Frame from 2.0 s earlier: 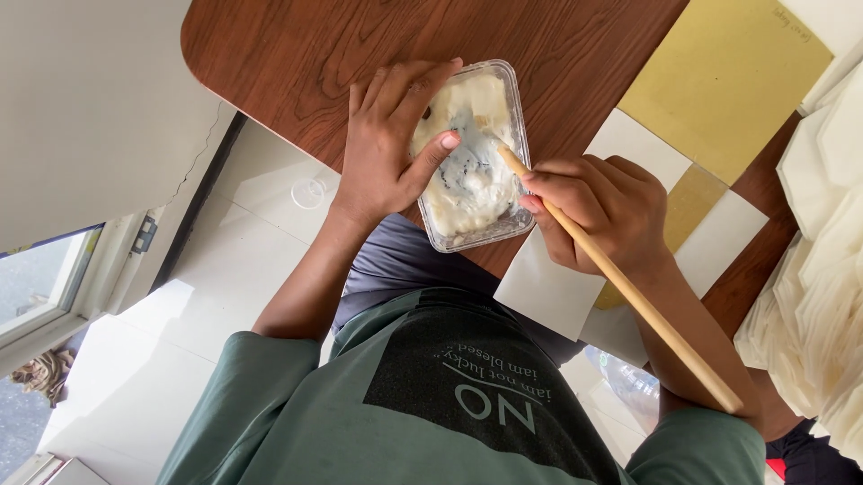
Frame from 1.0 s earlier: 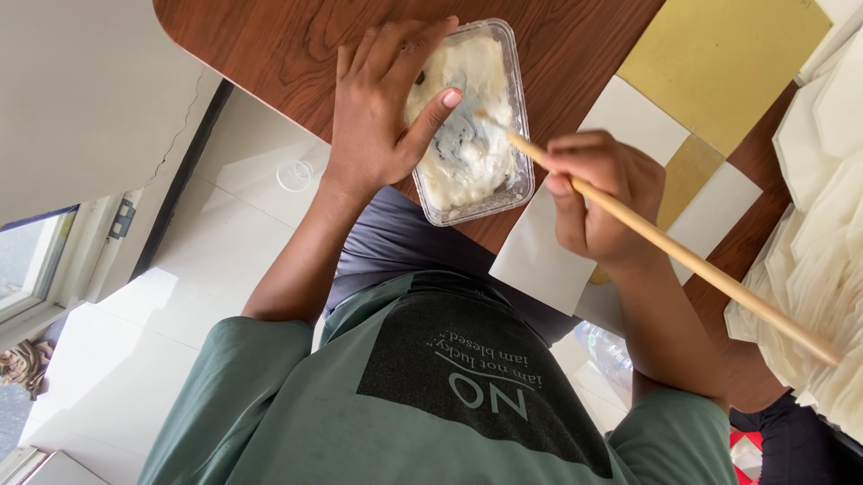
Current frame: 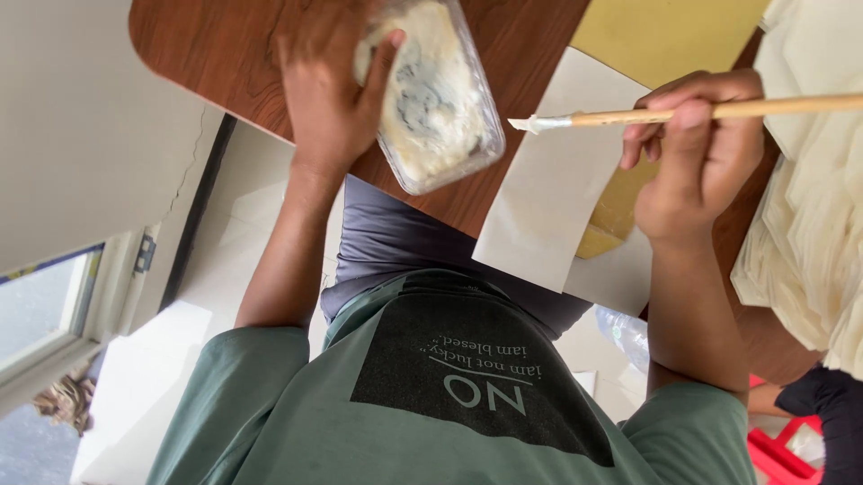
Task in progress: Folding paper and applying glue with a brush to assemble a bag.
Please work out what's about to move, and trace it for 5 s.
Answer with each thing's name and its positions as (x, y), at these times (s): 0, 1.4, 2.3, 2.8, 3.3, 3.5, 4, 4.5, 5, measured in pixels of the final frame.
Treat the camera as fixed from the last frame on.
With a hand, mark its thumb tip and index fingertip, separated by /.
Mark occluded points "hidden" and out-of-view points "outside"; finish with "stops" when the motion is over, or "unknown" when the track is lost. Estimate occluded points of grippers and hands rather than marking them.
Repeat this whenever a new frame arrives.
wooden glue brush: (694, 113) (698, 203) (696, 213) (678, 280) (700, 273) (636, 319) (714, 223) (681, 203) (708, 267)
clear plastic glue tub: (426, 92) (399, 49) stops
left hand: (394, 29)/(379, 10) (572, 233)/(589, 163) (572, 240)/(590, 162) (565, 216)/(591, 164) stops
right hand: (694, 105)/(663, 106) (678, 212)/(645, 207) (669, 224)/(639, 222) (640, 258)/(622, 250) (661, 235)/(649, 229) (619, 287)/(619, 267) (672, 215)/(653, 206) (659, 220)/(627, 220) (681, 237)/(654, 223)

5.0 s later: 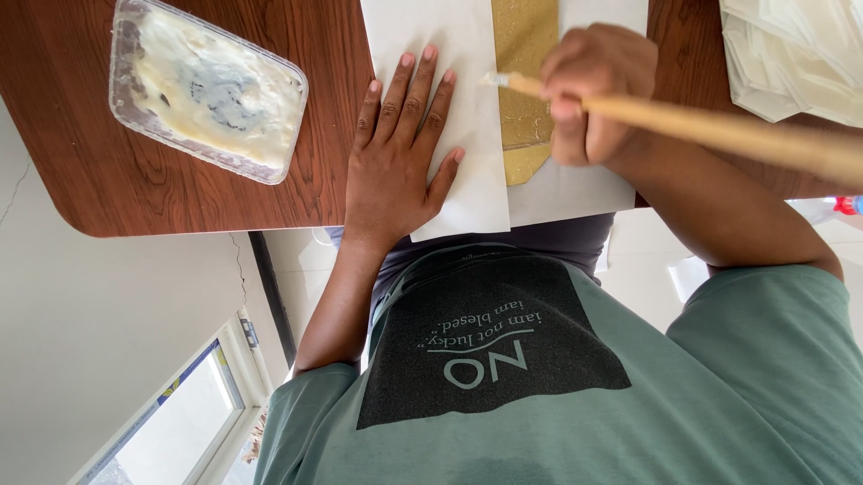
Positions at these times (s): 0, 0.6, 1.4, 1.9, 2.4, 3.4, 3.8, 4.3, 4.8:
wooden glue brush: (627, 110) (538, 50) (540, 57) (523, 49) (511, 60) (652, 114) (594, 277) (598, 252) (620, 229)
left hand: (462, 143)/(452, 73) (461, 144)/(450, 71) (462, 146)/(451, 73) (463, 145)/(452, 72) (475, 152)/(451, 71) (475, 167)/(457, 80) (465, 159)/(459, 78) stops
right hand: (562, 98)/(545, 94) (523, 71)/(512, 92) (513, 98)/(506, 106) (503, 77)/(497, 97) (492, 99)/(492, 116) (608, 113)/(617, 108) (541, 251)/(543, 225) (537, 222)/(539, 206) (539, 218)/(541, 212)

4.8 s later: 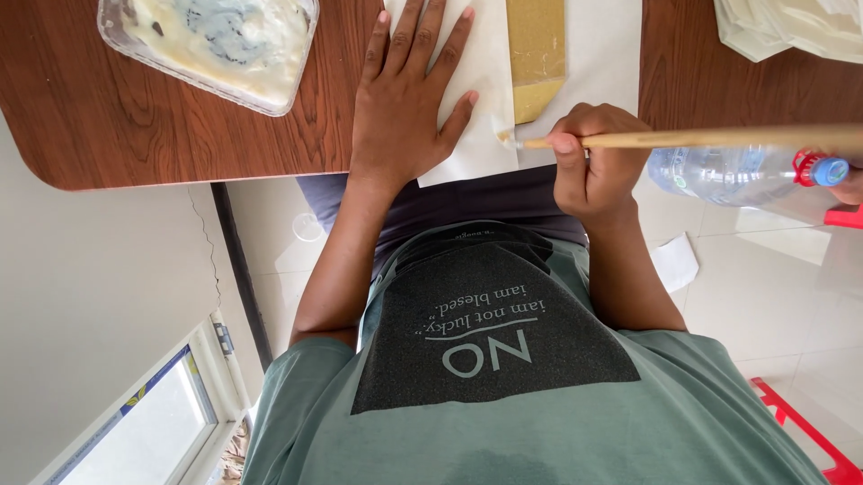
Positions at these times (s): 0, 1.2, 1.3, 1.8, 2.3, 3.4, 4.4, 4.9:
wooden glue brush: (641, 139) (652, 127) (659, 130) outside outside outside outside (667, 105)
clear plastic glue tub: (210, 30) (210, 30) (210, 30) (210, 30) (237, 58) (238, 53) (219, 16) (213, 15)
left hand: (477, 88)/(468, 11) (482, 90)/(467, 5) (484, 91)/(466, 4) (302, 81)/(285, 50) (265, 111)/(155, 34) (241, 104)/(145, 10) (226, 46)/outside (465, 82)/(478, 27)
right hand: (561, 132)/(557, 137) (570, 130)/(561, 145) (595, 117)/(578, 127) outside outside (239, 13)/(254, 7) outside (651, 96)/(627, 96)

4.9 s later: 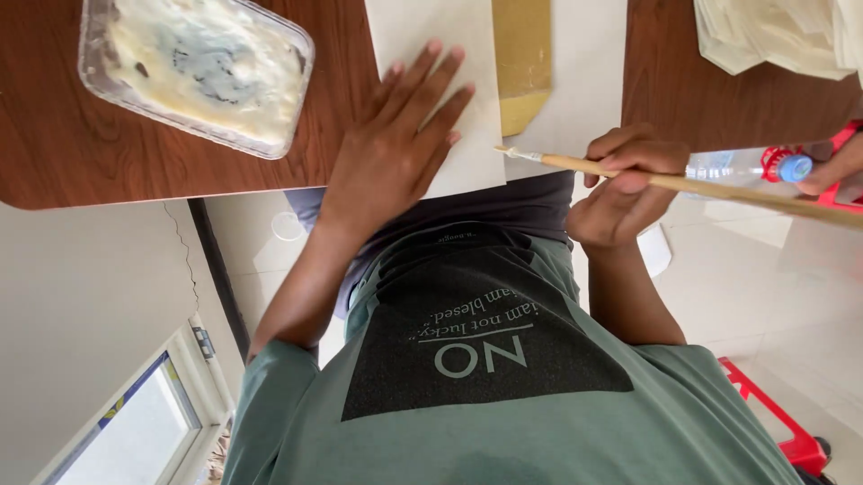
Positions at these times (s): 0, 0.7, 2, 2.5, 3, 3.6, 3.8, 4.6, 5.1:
wooden glue brush: (647, 179) (608, 221) (611, 203) (607, 192) (609, 214) (634, 205) (626, 178) (213, 16) (184, 12)
left hand: (459, 133)/(471, 83) (474, 119)/(476, 49) (476, 124)/(476, 54) (476, 125)/(478, 56) (477, 124)/(479, 54) (476, 126)/(474, 53) (486, 184)/(485, 132) (141, 113)/(152, 108) (173, 107)/(129, 107)
right hand: (633, 174)/(612, 162) (566, 192)/(558, 187) (555, 178)/(544, 173) (547, 182)/(536, 177) (554, 187)/(543, 176) (585, 194)/(567, 182) (554, 177)/(549, 161) (264, 25)/outside outside

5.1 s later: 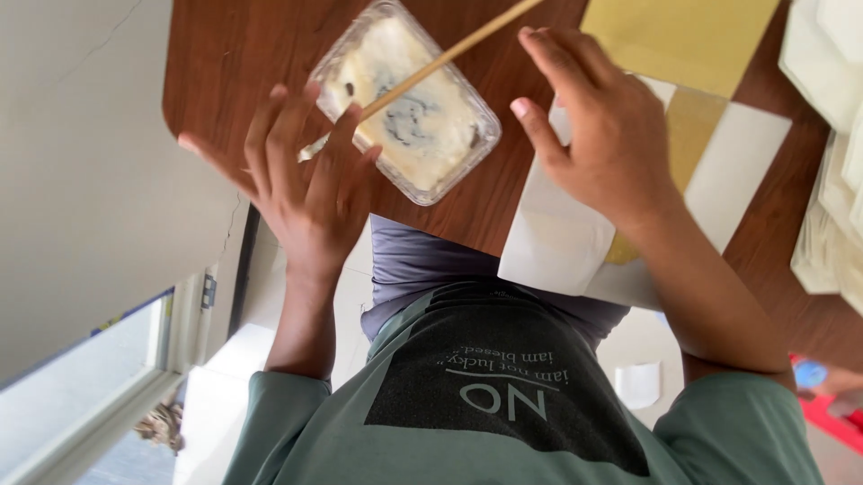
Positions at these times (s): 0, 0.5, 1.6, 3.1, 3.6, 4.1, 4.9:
white folded paper sheet: (639, 195) (639, 195) (618, 184) (616, 182) (616, 181) (616, 183) (614, 191)
left hand: (376, 136)/(354, 129) (601, 216)/(627, 170) (621, 191)/(630, 134) (616, 186)/(626, 132) (617, 187)/(628, 132) (614, 187)/(624, 136) (608, 187)/(620, 138)
right hand: (526, 98)/(531, 37) (752, 212)/(795, 186) (696, 139)/(704, 154) (655, 134)/(672, 156) (646, 138)/(664, 160) (678, 135)/(671, 114) (586, 280)/(619, 203)

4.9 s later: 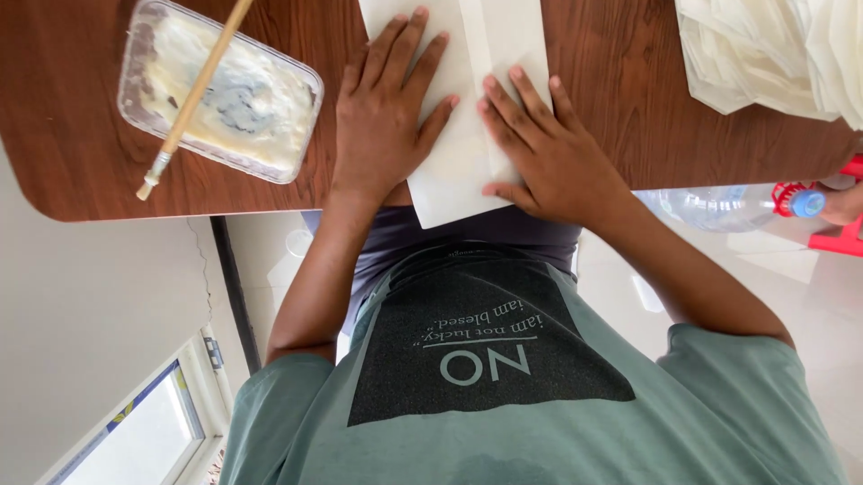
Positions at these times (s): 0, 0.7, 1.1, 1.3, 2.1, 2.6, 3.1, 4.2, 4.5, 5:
white folded paper sheet: (468, 92) (473, 96) (464, 95) (463, 94) (466, 103) (464, 105) (464, 102) (460, 101) stops
left hand: (456, 90)/(442, 35) (444, 90)/(448, 43) (445, 204)/(452, 169) (441, 205)/(450, 173) (466, 211)/(444, 174) (448, 213)/(450, 208) (446, 215)/(467, 195) (415, 207)/(435, 165) (406, 204)/(434, 164) (421, 176)/(422, 122)
right hand: (478, 191)/(480, 101) (533, 197)/(528, 187) (517, 169)/(514, 147) (517, 174)/(514, 150) (527, 176)/(521, 152) (524, 174)/(519, 154) (527, 167)/(515, 170) (439, 156)/(445, 47) (444, 75)/(449, 12) (517, 141)/(513, 128)

